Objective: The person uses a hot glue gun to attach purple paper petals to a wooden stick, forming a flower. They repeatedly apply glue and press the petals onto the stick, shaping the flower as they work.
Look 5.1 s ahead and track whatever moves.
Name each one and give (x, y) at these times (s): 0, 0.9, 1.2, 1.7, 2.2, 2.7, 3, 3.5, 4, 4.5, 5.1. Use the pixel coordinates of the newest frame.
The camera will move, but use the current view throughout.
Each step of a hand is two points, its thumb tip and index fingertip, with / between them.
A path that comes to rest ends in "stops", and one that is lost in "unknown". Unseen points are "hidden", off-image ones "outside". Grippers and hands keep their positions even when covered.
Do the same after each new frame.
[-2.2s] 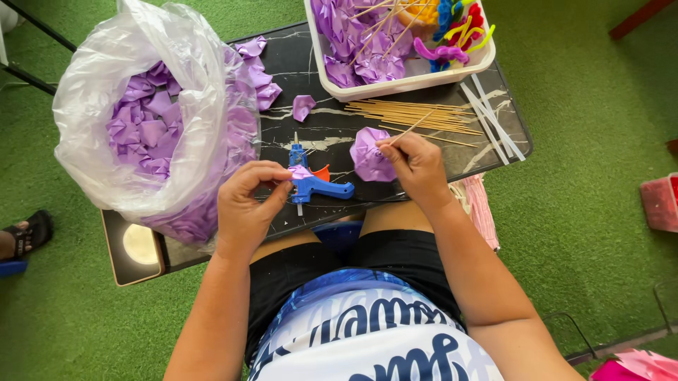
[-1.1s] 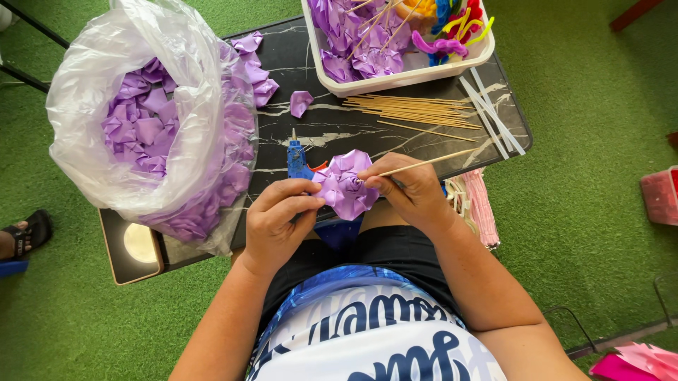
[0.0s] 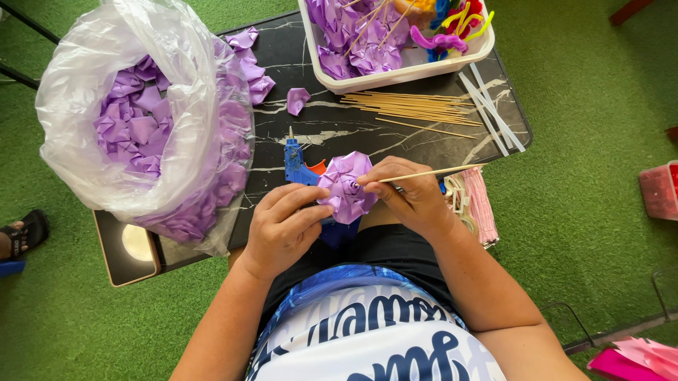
purple flower on a wooden stick: (347, 187) (343, 187) (342, 191) (340, 188) (351, 180) (381, 147) stops
blue hot glue gun: (298, 165) (298, 165) (298, 165) (298, 165) (298, 165) (298, 165) (298, 165) (292, 169) (299, 197) (279, 225) (302, 210)
purple folded petal: hidden hidden hidden hidden hidden hidden hidden (273, 131) (260, 164) (279, 177) (281, 179)
left hand: (319, 205)/(332, 209) (346, 210)/(339, 198) (326, 185)/(327, 186) (322, 185)/(320, 180) (328, 195)/(319, 173) (267, 104)/(268, 92) (260, 90)/(254, 88) (263, 127)/(257, 114) (263, 177)/(257, 154) (282, 187)/(284, 160) (281, 192)/(282, 160)
right hand: (368, 181)/(359, 183) (361, 206)/(352, 201) (358, 208)/(350, 203) (358, 205)/(350, 200) (369, 189)/(359, 185) (389, 143)/(386, 138) (401, 152)/(407, 122) (317, 198)/(316, 159) (344, 204)/(341, 163) (353, 201)/(353, 217) (348, 209)/(347, 211)

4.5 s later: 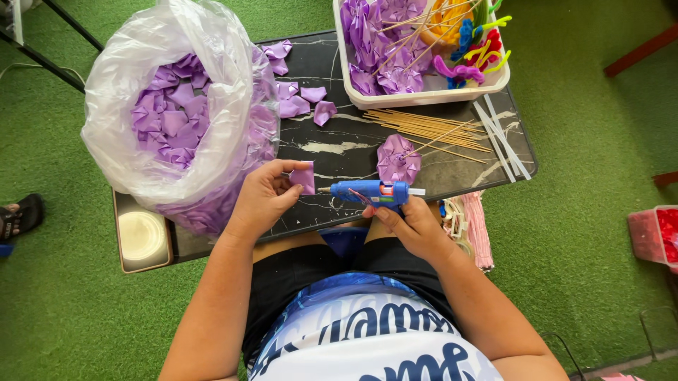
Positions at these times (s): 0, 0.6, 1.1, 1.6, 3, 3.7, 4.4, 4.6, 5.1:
purple flower on a wooden stick: (398, 160) (398, 160) (398, 160) (398, 160) (398, 160) (365, 188) stops
blue hot glue gun: (373, 194) (365, 195) (366, 188) (358, 179) (351, 159) stops
purple folded petal: (302, 179) (304, 181) (307, 187) (306, 188) (284, 173) (346, 190) hidden hidden hidden
left hand: (303, 189)/(309, 163) (302, 193)/(306, 164) (308, 199)/(313, 165) (304, 200)/(308, 167) (282, 180)/(272, 159) (338, 196)/(349, 199) (342, 202)/(349, 203) (344, 203)/(350, 205) (335, 199)/(325, 172)
right hand: (377, 206)/(375, 221) (368, 214)/(366, 216) (370, 208)/(368, 205) (363, 198)/(365, 175) (424, 164)/(449, 149) (393, 186)/(384, 187) (392, 188)/(380, 189) (394, 188)/(382, 189) (391, 192)/(380, 191)

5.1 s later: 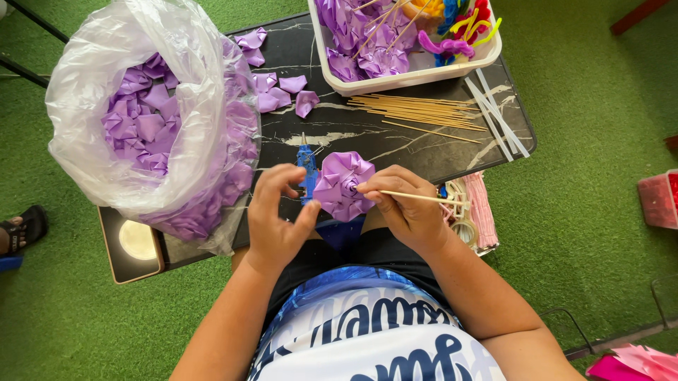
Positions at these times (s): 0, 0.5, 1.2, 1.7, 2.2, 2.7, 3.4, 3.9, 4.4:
left hand: (314, 199)/(302, 170) (321, 184)/(326, 182) (337, 199)/(329, 198) (320, 180)/(321, 185) (312, 176)/(317, 178) (332, 197)/(325, 196) (315, 172)/(317, 178) (327, 188)/(325, 187) (321, 171)/(322, 173)
right hand: (371, 189)/(360, 188) (355, 209)/(344, 205) (366, 197)/(353, 193) (357, 204)/(348, 198) (356, 197)/(345, 194) (362, 192)/(351, 189) (349, 205)/(339, 199) (365, 189)/(355, 186) (353, 202)/(341, 197)

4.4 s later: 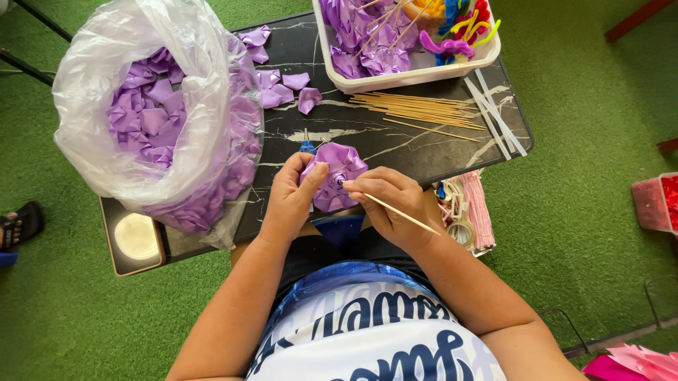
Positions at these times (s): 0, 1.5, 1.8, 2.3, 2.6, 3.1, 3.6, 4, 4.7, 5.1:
purple flower on a wooden stick: (335, 177) (426, 163) (358, 181) (357, 203) (357, 196) (358, 199) (380, 170) (463, 144) (412, 158) (389, 172)
left hand: (323, 165)/(324, 168) (299, 167)/(316, 176) (337, 196)/(331, 143) (371, 211)/(368, 190) (378, 227)/(370, 162) (367, 203)/(366, 189) (313, 207)/(284, 142) (285, 195)/(278, 180) (324, 198)/(325, 185) (336, 191)/(340, 161)
right hand: (356, 193)/(344, 188) (426, 139)/(407, 151) (406, 165)/(388, 171) (387, 204)/(372, 207) (388, 195)/(374, 193) (377, 208)/(364, 209) (440, 143)/(422, 151) (463, 119)/(437, 130) (429, 134)/(407, 146) (408, 139)/(389, 150)

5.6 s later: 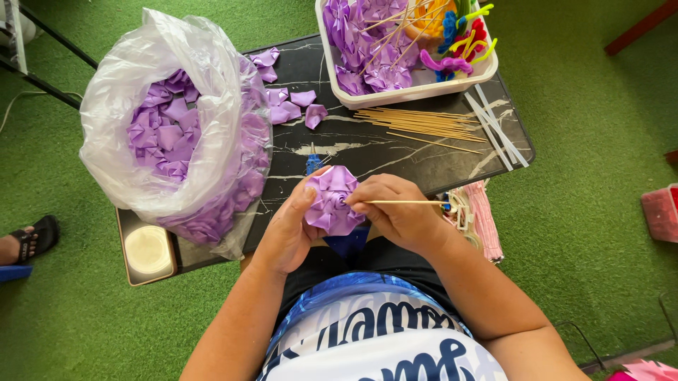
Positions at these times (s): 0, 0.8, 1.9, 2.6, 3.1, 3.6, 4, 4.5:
purple flower on a wooden stick: (335, 200) (282, 178) (290, 179) (288, 181) (290, 180) (293, 182) (293, 181) (301, 187)
blue hot glue gun: (315, 164) (323, 186) (373, 192) (370, 193) (375, 187) (368, 190) (368, 192) (378, 179)
left hand: (310, 187)/(329, 167) (268, 181)/(262, 169) (298, 195)/(266, 164) (294, 194)/(265, 164) (295, 195)/(265, 165) (299, 195)/(269, 164) (299, 195)/(271, 164) (308, 205)/(279, 170)
right hand: (356, 204)/(347, 199) (333, 200)/(331, 174) (381, 210)/(376, 193) (379, 213)/(376, 192) (375, 205)/(370, 187) (376, 206)/(375, 184) (375, 208)/(376, 186) (384, 193)/(376, 204)

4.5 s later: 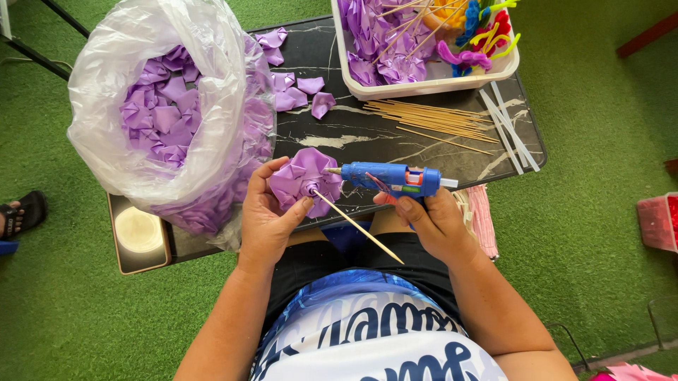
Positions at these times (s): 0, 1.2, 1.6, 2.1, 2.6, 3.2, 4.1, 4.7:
purple flower on a wooden stick: (306, 182) (304, 182) (304, 183) (320, 195) (321, 196) (322, 198) (320, 202) (327, 214)
blue hot glue gun: (392, 180) (389, 189) (389, 189) (390, 190) (388, 193) (393, 189) (390, 195) (374, 204)
left hand: (313, 201)/(284, 163) (309, 198)/(282, 160) (309, 198)/(283, 160) (326, 212)/(307, 165) (327, 216)/(310, 168) (324, 212)/(310, 167) (320, 212)/(309, 168) (325, 218)/(317, 174)
right hand: (396, 195)/(387, 205) (395, 208)/(397, 191) (396, 204)/(397, 192) (391, 205)/(383, 203) (396, 208)/(395, 190) (401, 204)/(398, 193) (398, 210)/(389, 202) (386, 219)/(382, 201)

